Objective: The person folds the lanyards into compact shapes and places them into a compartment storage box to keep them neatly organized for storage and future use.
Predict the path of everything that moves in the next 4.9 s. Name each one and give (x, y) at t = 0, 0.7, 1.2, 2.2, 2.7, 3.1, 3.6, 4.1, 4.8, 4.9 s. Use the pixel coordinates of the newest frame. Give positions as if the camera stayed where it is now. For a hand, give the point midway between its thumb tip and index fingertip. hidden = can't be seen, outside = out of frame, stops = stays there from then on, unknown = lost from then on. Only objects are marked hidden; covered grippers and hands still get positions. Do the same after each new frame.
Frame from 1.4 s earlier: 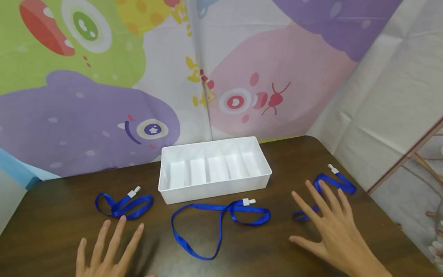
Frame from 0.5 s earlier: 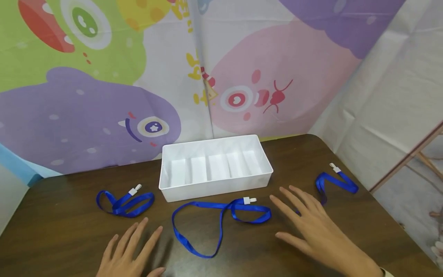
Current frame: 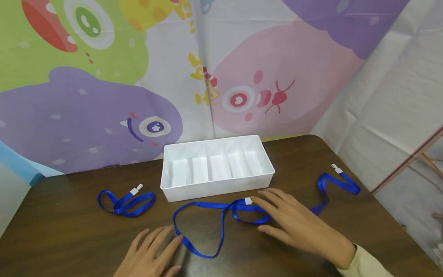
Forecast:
blue lanyard with white clip: (224, 214) (224, 214) (232, 211) (229, 215) (225, 213) (223, 198) (223, 192) (226, 182) (232, 173) (232, 172)
left hand: (181, 245) (219, 233) (227, 221) (232, 211) (226, 216) (217, 206) (207, 201) (182, 197) (169, 196) (168, 196)
right hand: (251, 209) (240, 199) (250, 204) (233, 207) (248, 192) (269, 174) (285, 159) (297, 152) (312, 141) (314, 140)

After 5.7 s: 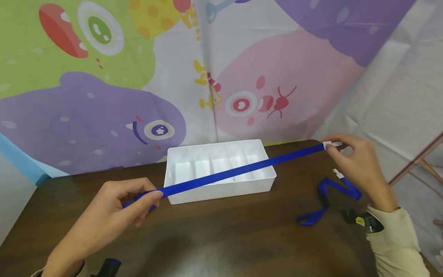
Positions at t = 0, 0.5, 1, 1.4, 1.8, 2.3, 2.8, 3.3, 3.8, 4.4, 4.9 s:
blue lanyard with white clip: (233, 173) (233, 171) (233, 177) (230, 181) (233, 183) (231, 185) (235, 195) (238, 207) (236, 231) (229, 247) (226, 252)
left hand: (160, 198) (154, 194) (147, 204) (142, 210) (151, 207) (142, 203) (156, 206) (168, 202) (187, 206) (193, 216) (209, 216)
right hand: (318, 142) (319, 143) (314, 148) (313, 150) (311, 153) (310, 157) (310, 159) (302, 165) (288, 176) (259, 188) (235, 196)

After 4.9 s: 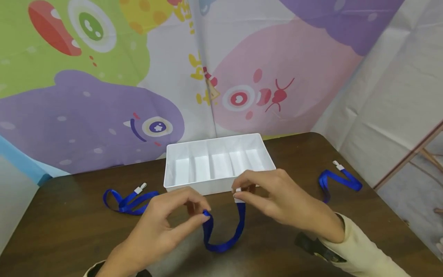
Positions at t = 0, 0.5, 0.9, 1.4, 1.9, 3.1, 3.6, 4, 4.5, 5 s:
blue lanyard with white clip: (225, 246) (216, 233) (213, 244) (216, 231) (220, 231) (212, 213) (213, 218) (216, 215) (220, 211) (217, 206)
left hand: (208, 211) (216, 213) (216, 209) (214, 200) (214, 198) (189, 216) (175, 221) (167, 216) stops
right hand: (233, 191) (216, 190) (215, 195) (213, 194) (206, 221) (223, 212) (235, 211) (249, 211) (264, 205) (260, 190)

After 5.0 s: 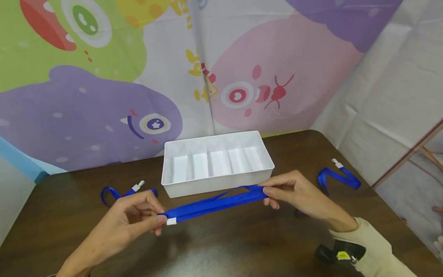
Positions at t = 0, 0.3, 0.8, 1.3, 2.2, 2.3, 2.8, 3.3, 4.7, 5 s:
blue lanyard with white clip: (215, 204) (215, 208) (215, 216) (214, 222) (221, 226) (224, 224) (241, 215) (243, 219) (235, 214) (239, 208)
left hand: (164, 215) (162, 220) (161, 226) (159, 227) (176, 244) (179, 245) (203, 244) (210, 252) (225, 245) (230, 250)
right hand: (258, 189) (262, 190) (265, 197) (265, 212) (264, 200) (263, 194) (269, 176) (269, 182) (241, 182) (246, 165)

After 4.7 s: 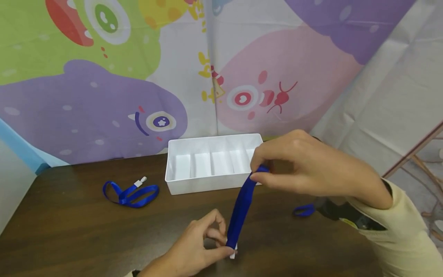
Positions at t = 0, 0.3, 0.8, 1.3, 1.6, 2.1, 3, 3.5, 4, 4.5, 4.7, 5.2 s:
blue lanyard with white clip: (242, 209) (245, 204) (248, 205) (243, 207) (238, 209) (235, 209) (247, 211) (252, 222) (243, 220) (242, 224) (240, 231) (228, 229)
left hand: (229, 239) (233, 245) (238, 240) (230, 246) (221, 234) (215, 229) (225, 240) (227, 245) (210, 228) (207, 230) (209, 229) (214, 217)
right hand: (251, 178) (254, 163) (256, 162) (254, 171) (253, 178) (250, 185) (265, 178) (277, 197) (274, 195) (275, 202) (270, 206) (257, 210)

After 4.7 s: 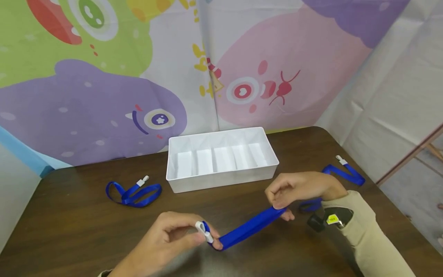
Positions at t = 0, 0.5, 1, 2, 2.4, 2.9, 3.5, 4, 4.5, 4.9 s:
blue lanyard with white clip: (242, 232) (230, 229) (228, 224) (221, 220) (220, 221) (221, 222) (222, 220) (221, 214) (224, 202) (225, 203)
left hand: (209, 231) (215, 218) (205, 212) (219, 209) (220, 212) (221, 213) (223, 214) (225, 208) (211, 203) (206, 204)
right hand: (274, 204) (260, 209) (255, 204) (235, 207) (228, 215) (228, 216) (229, 210) (233, 205) (241, 195) (247, 201)

